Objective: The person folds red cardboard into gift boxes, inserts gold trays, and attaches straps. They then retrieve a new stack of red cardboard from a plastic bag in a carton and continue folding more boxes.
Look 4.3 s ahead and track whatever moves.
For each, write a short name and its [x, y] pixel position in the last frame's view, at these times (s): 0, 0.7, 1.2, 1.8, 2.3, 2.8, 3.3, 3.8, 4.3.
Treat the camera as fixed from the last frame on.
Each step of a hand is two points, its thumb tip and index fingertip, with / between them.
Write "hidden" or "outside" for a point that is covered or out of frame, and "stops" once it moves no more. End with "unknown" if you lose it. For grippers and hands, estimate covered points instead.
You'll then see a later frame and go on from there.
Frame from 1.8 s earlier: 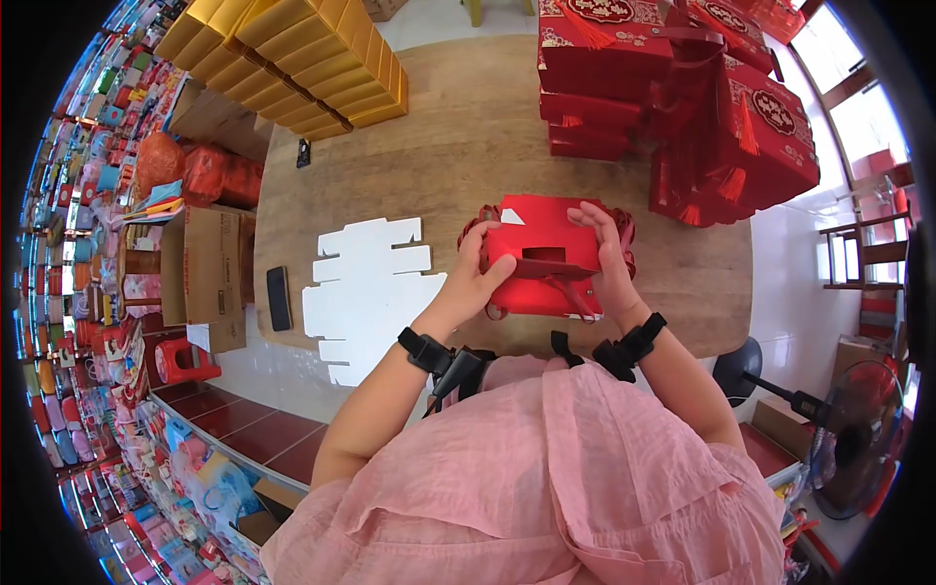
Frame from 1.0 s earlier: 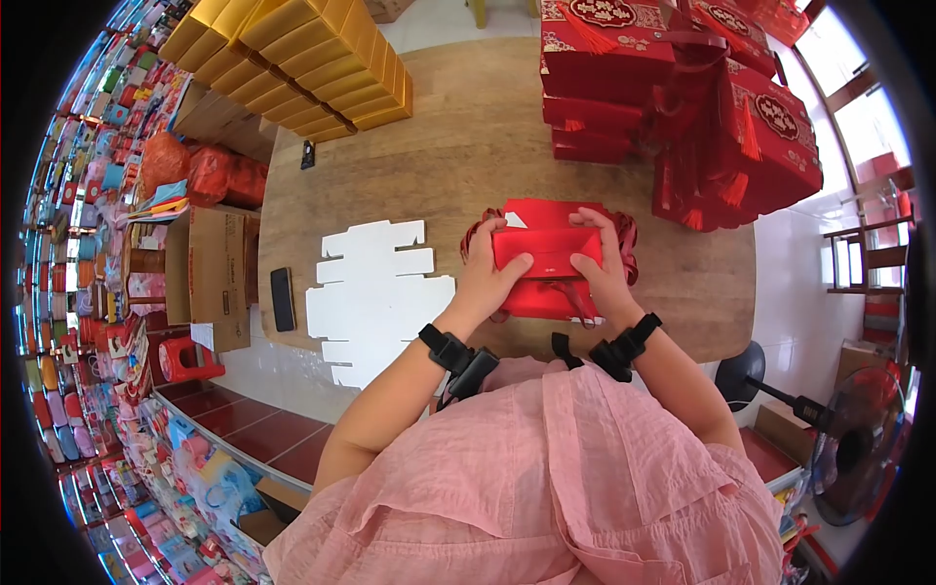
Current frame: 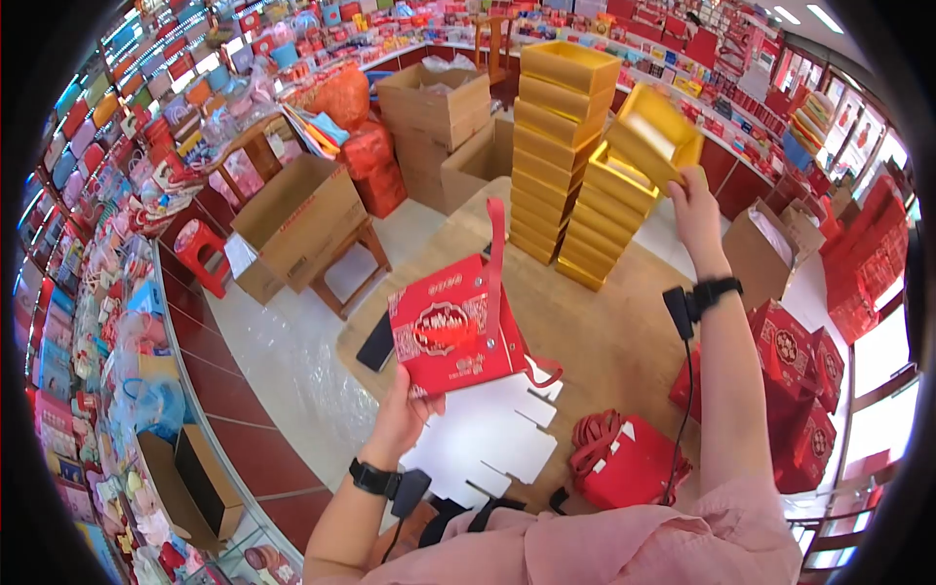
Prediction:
red gift box sleeve with ribbon handles: [453, 325] [640, 405] [663, 423] [673, 407] [690, 404] [700, 421] [724, 423] [804, 331] [638, 347]
gold tray: [654, 135] [734, 440] [752, 457] [760, 449] [735, 440] [714, 432] [697, 426] [794, 336] hidden
left hand: [396, 364]/[436, 365] [590, 400]/[606, 424] [623, 424]/[635, 449] [633, 421]/[643, 438] [645, 416]/[650, 398] [653, 415]/[651, 396] [677, 406]/[675, 396] [784, 329]/[788, 351] [622, 338]/[616, 345]
right hand: [673, 181]/[680, 174] [744, 497]/[756, 493] [760, 505]/[771, 504] [773, 498]/[794, 452] [782, 447]/[778, 453] [783, 476]/[790, 450] [800, 484]/[809, 457] [774, 510]/[780, 500] [685, 526]/[686, 517]

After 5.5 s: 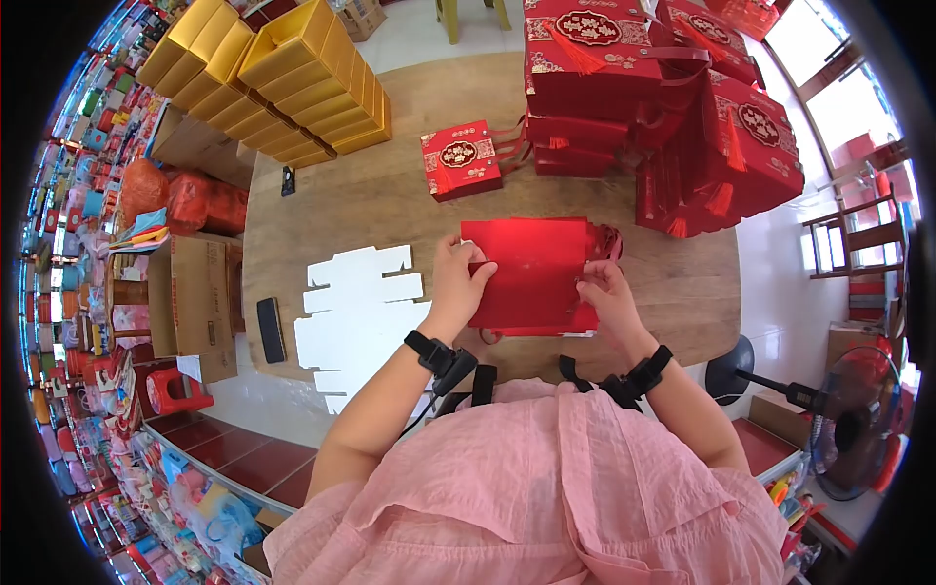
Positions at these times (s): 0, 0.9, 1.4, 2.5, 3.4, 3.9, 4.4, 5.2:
red gift box sleeve with ribbon handles: [525, 273] [528, 272] [532, 274] [528, 279] [563, 261] [550, 279] [549, 292] [548, 259]
left hand: [492, 267]/[478, 258] [460, 281]/[409, 217] [480, 328]/[485, 306] [480, 501]/[480, 491] [533, 283]/[515, 221] [519, 294]/[519, 264] [533, 289]/[535, 252] [533, 258]/[521, 234]
right hand: [581, 286]/[584, 267] [562, 274]/[558, 257] [622, 297]/[612, 262] [571, 302]/[552, 278] [594, 276]/[619, 213] [593, 304]/[591, 282] [583, 300]/[577, 263] [577, 258]/[586, 228]

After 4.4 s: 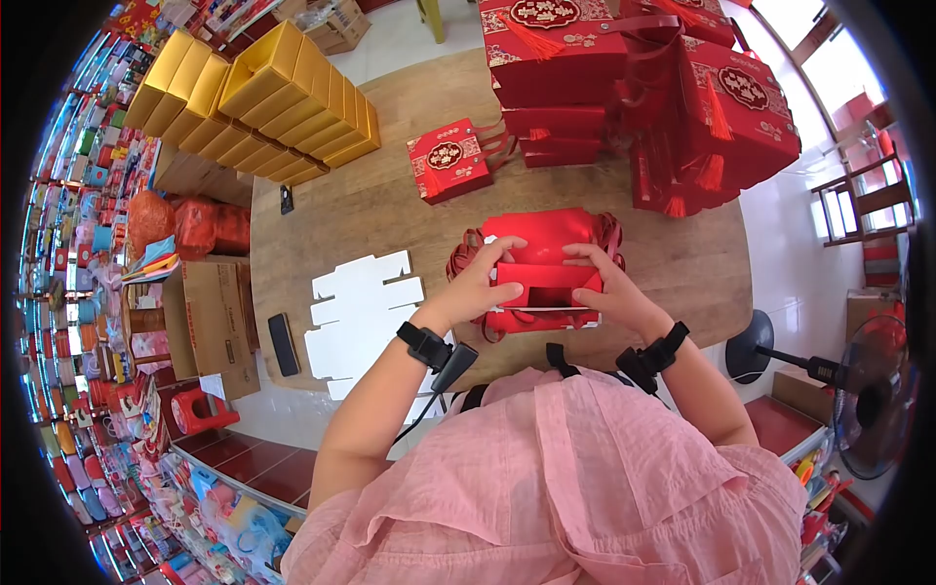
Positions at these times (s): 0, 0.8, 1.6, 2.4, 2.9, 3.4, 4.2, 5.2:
red gift box sleeve with ribbon handles: [546, 285] [541, 252] [424, 271] [290, 260] [380, 253] [391, 248] [414, 218] [414, 198]
gold tray: [265, 70] [265, 70] [265, 70] [346, 208] [461, 196] [464, 194] [472, 238] hidden
left hand: [522, 286]/[522, 248] [519, 254]/[506, 231] [401, 317]/[373, 268] [246, 317]/[272, 302] [316, 308]/[349, 302] [329, 317]/[358, 288] [357, 235]/[383, 221] [360, 218]/[368, 202]
right hand: [575, 292]/[565, 255] [565, 249]/[571, 218] [418, 223]/[412, 192] [374, 251]/[375, 230] [514, 252]/[545, 233] [498, 264]/[476, 177] [546, 189]/[544, 162] [563, 200]/[552, 192]

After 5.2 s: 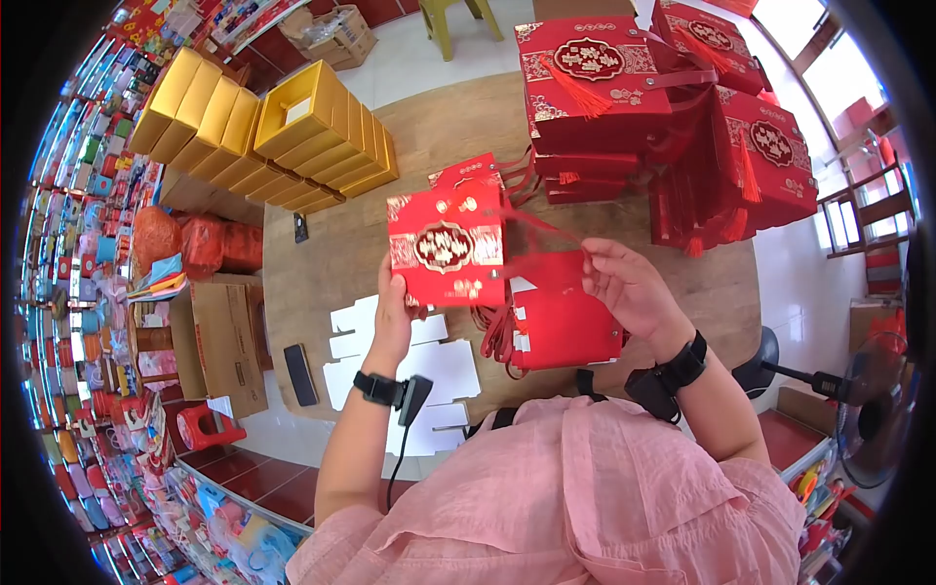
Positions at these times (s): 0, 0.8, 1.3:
red gift box sleeve with ribbon handles: [446, 246] [467, 189] [467, 189]
left hand: [395, 270]/[398, 248] [503, 304]/[492, 294] [541, 306]/[527, 296]
right hand: [600, 258]/[589, 249] [611, 317]/[618, 294] [608, 321]/[616, 290]

